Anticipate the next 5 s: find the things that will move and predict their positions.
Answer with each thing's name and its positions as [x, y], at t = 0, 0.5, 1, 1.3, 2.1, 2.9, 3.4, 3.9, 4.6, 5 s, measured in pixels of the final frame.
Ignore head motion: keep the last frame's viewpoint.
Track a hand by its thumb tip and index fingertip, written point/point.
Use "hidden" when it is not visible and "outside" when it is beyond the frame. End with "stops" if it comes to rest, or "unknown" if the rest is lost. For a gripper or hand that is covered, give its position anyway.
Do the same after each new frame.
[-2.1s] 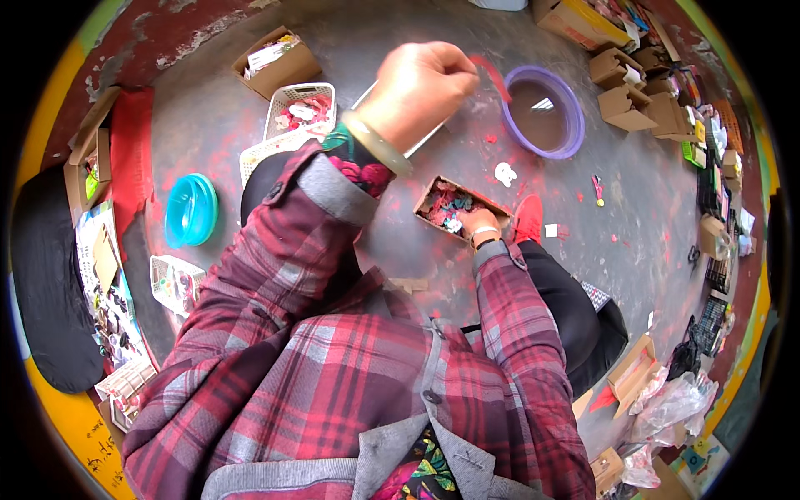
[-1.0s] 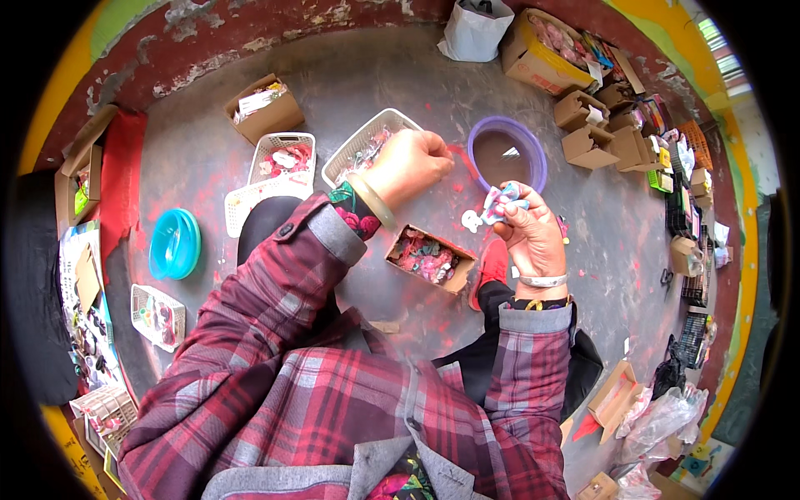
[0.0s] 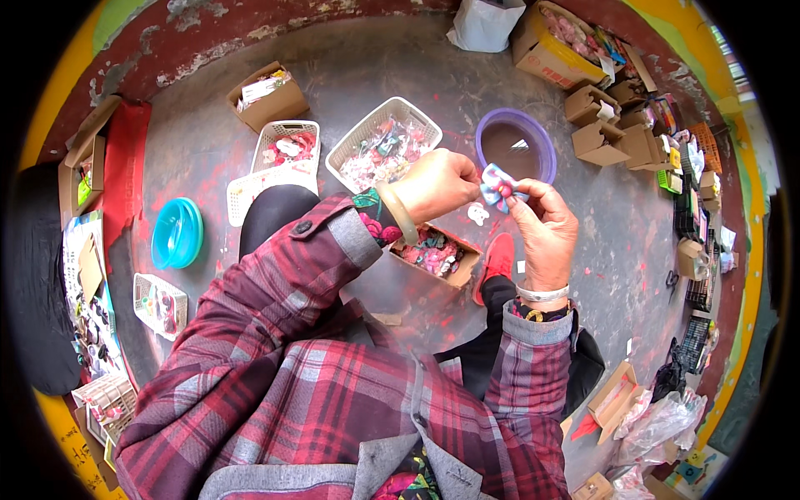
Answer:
blue and pink ribbon bow: [501, 187] [498, 201] [509, 183] [533, 178] [496, 184] [497, 198] [494, 210] [494, 208] [499, 214] [498, 214]
left hand: [479, 189]/[470, 187] [476, 191]/[469, 188] [479, 201]/[480, 202] [474, 197]/[477, 194] [475, 199]/[473, 194] [474, 197]/[476, 190] [479, 213]/[478, 199] [487, 216]/[485, 208] [496, 208]/[498, 208] [489, 189]/[493, 202]
right hand: [511, 199]/[515, 185] [513, 205]/[514, 194] [520, 191]/[528, 180] [539, 190]/[549, 173] [508, 200]/[513, 188] [506, 210]/[512, 201] [512, 222]/[509, 211] [513, 219]/[507, 205] [518, 216]/[512, 208] [519, 216]/[513, 210]

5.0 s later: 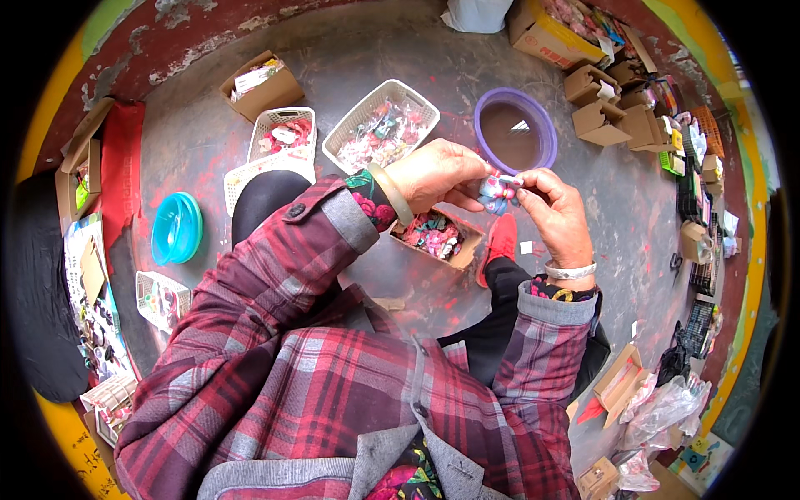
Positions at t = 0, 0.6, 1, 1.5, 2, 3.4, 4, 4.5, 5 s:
blue and pink ribbon bow: [499, 192] [489, 203] [492, 182] [488, 196] [488, 198] [480, 198] [479, 209] [489, 190] [498, 170]
small clear plastic bag: [496, 192] [488, 203] [491, 183] [488, 195] [489, 196] [488, 194] [482, 206] [488, 183] [493, 160]
left hand: [489, 166]/[493, 180] [493, 176]/[495, 189] [486, 152]/[495, 166] [493, 175]/[495, 187] [492, 176]/[495, 185] [493, 175]/[497, 187] [497, 172]/[500, 190] [498, 189]/[499, 198] [484, 150]/[482, 148]
right hand: [521, 194]/[514, 188] [510, 203]/[507, 191] [519, 181]/[520, 175] [514, 190]/[515, 182] [509, 199]/[510, 191] [497, 194]/[505, 176] [492, 195]/[484, 177] [475, 204]/[466, 186] [520, 164]/[514, 152]

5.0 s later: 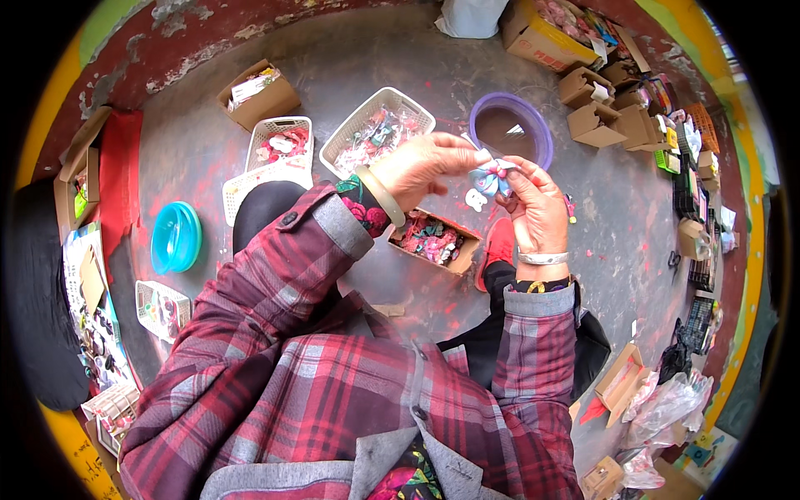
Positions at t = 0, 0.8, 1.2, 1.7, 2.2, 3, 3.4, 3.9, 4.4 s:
blue and pink ribbon bow: [494, 176] [499, 178] [500, 188] [496, 167] [488, 188] [491, 186] [498, 184] [494, 197] [505, 192]
small clear plastic bag: [489, 166] [495, 171] [496, 181] [502, 166] [494, 184] [492, 181] [499, 180] [495, 193] [504, 190]
left hand: [479, 156]/[477, 154] [491, 180]/[492, 165] [492, 191]/[496, 168] [479, 165]/[487, 158] [488, 163]/[502, 169] [483, 151]/[495, 168] [486, 158]/[499, 170] [490, 167]/[497, 187] [496, 175]/[504, 181]
right hand: [515, 170]/[509, 158] [519, 171]/[511, 158] [521, 181]/[511, 165] [531, 175]/[532, 165] [515, 193]/[512, 185] [512, 189]/[513, 176] [514, 187]/[517, 169] [508, 195]/[507, 180] [521, 183]/[514, 171]

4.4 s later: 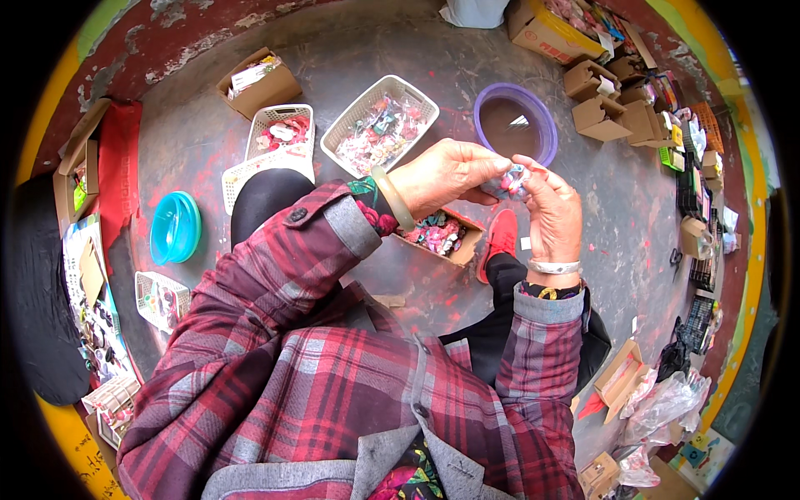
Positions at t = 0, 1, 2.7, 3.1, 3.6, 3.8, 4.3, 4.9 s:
blue and pink ribbon bow: [511, 182] [498, 193] [485, 207] [479, 211] [477, 208] [479, 210] [480, 207] [483, 197]
small clear plastic bag: [510, 181] [499, 190] [487, 201] [481, 204] [478, 202] [481, 204] [481, 203] [484, 189]
left hand: [502, 165]/[511, 171] [494, 191]/[501, 186] [506, 174]/[499, 193] [504, 172]/[498, 194] [498, 167]/[496, 186] [496, 170]/[494, 191] [497, 166]/[494, 184] [495, 153]/[502, 170]
right hand: [527, 174]/[520, 161] [517, 185]/[514, 183] [517, 179]/[498, 186] [500, 187]/[492, 191] [509, 180]/[495, 184] [510, 182]/[494, 186] [509, 184]/[497, 185] [567, 157]/[557, 148]

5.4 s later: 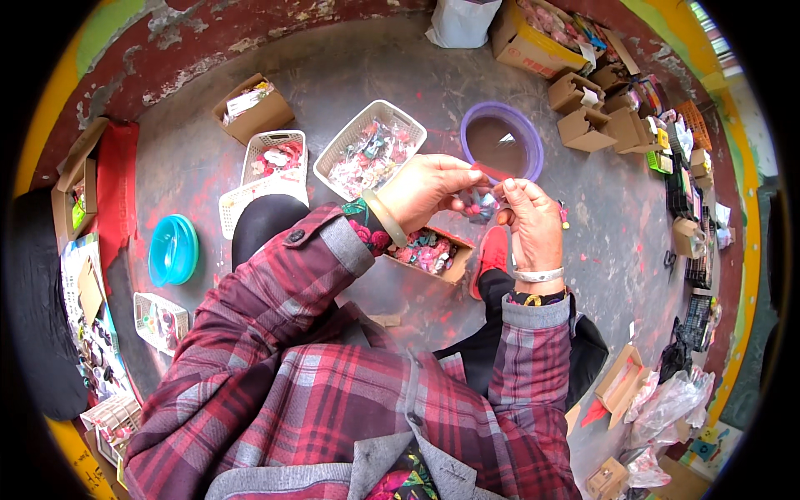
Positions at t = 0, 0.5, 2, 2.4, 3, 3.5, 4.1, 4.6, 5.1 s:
blue and pink ribbon bow: [481, 206] [478, 214] hidden [464, 214] [463, 214] [462, 213] [436, 184] stops
small clear plastic bag: [484, 197] [480, 203] hidden [472, 209] [468, 209] [465, 208] [438, 177] [444, 170] [447, 168]
red adhesive backing strip: [492, 172] [486, 174] hidden [488, 191] [499, 188] [508, 186] [494, 199] hidden hidden
left hand: [473, 172]/[485, 178] [474, 180]/[480, 174] [474, 194]/[477, 191] [474, 191]/[479, 194] [474, 197]/[476, 197] [467, 181]/[473, 189] [441, 151]/[445, 156] [442, 148]/[447, 153] [443, 144]/[449, 150]
right hand: [512, 182]/[500, 186] [511, 182]/[500, 189] [482, 196]/[487, 192] [502, 194]/[503, 186] [488, 195]/[490, 194] [522, 181]/[521, 178] [496, 190]/[495, 192] [429, 222]/[431, 220] [444, 222]/[435, 217]

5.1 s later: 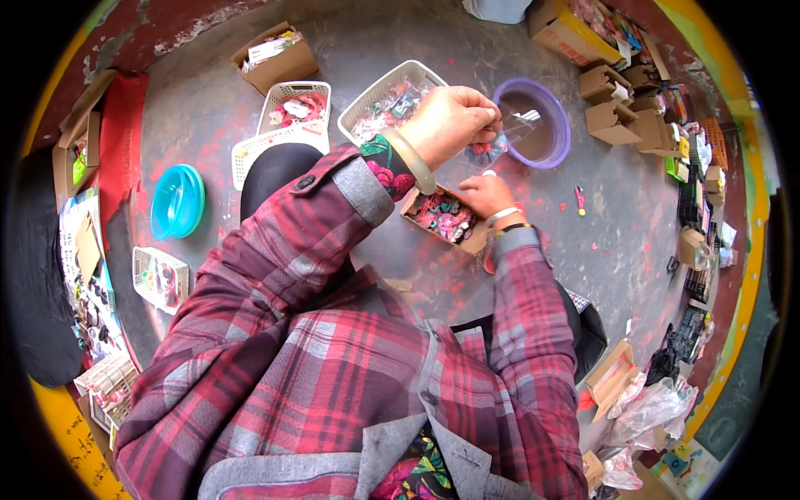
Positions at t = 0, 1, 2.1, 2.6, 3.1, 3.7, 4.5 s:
blue and pink ribbon bow: [485, 146] [511, 177] [514, 172] [519, 178] [518, 185] [459, 51] hidden
small clear plastic bag: [495, 136] [514, 170] [519, 165] [521, 165] [520, 180] [459, 48] [400, 108]
left hand: [494, 111]/[497, 118] [515, 140]/[519, 145] [521, 138]/[525, 133] [529, 156]/[527, 150] [530, 157]/[526, 165] [442, 25]/[446, 30] [390, 108]/[390, 106]
right hand: [470, 191]/[461, 185] [534, 155]/[531, 147] [565, 166]/[551, 156] [538, 161]/[536, 160] [542, 167]/[545, 173] [609, 162]/[600, 168] [562, 155]/[556, 168]

